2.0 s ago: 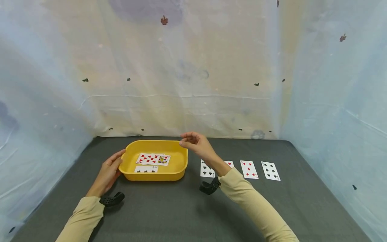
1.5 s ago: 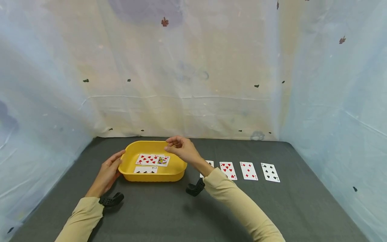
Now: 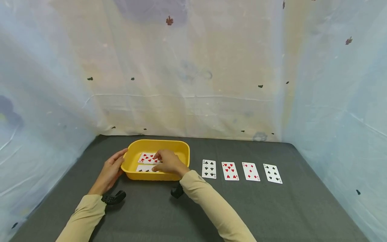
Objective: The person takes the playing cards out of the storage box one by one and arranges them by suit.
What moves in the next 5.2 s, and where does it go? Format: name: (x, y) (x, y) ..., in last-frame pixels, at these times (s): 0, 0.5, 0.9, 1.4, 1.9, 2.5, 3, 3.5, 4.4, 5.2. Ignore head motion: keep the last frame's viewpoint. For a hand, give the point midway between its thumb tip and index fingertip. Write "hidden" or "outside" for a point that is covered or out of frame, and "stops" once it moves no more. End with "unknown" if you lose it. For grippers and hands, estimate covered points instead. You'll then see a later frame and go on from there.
eight of hearts playing card: (149, 158) (149, 158) (149, 158) (148, 158) (149, 158) (150, 158) (150, 157) (149, 154) (151, 146) (163, 144)
right hand: (151, 165) (148, 167) (149, 167) (149, 166) (149, 165) (150, 160) (151, 159) (150, 155) (152, 148) (163, 147)

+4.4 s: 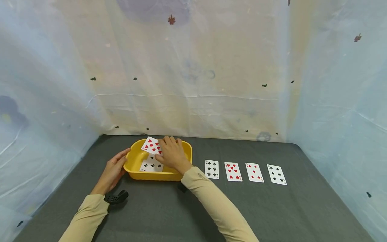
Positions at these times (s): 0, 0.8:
eight of hearts playing card: (154, 147) (165, 144)
right hand: (154, 148) (165, 148)

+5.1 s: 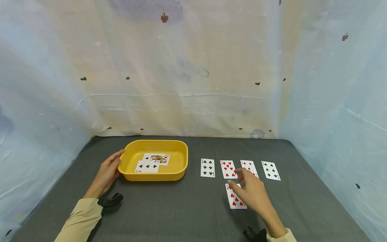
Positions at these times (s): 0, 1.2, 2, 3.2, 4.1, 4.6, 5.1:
right hand: (228, 178) (199, 161) (177, 153) (155, 153) (149, 158) (146, 160) (143, 164)

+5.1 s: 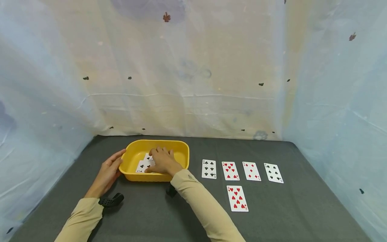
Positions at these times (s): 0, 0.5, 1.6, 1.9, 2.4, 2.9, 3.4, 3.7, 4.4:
three of clubs playing card: (147, 167) (148, 167) (148, 164) (150, 162) (153, 159) (152, 156) (153, 153) (156, 149) (171, 141)
right hand: (144, 165) (148, 166) (148, 164) (150, 158) (153, 155) (154, 154) (156, 152) (160, 150) (175, 145)

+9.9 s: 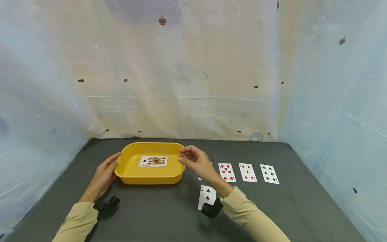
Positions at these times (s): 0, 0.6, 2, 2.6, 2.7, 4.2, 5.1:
right hand: (177, 157) (164, 156) (153, 161) (155, 161) (155, 161) (150, 158) (151, 156)

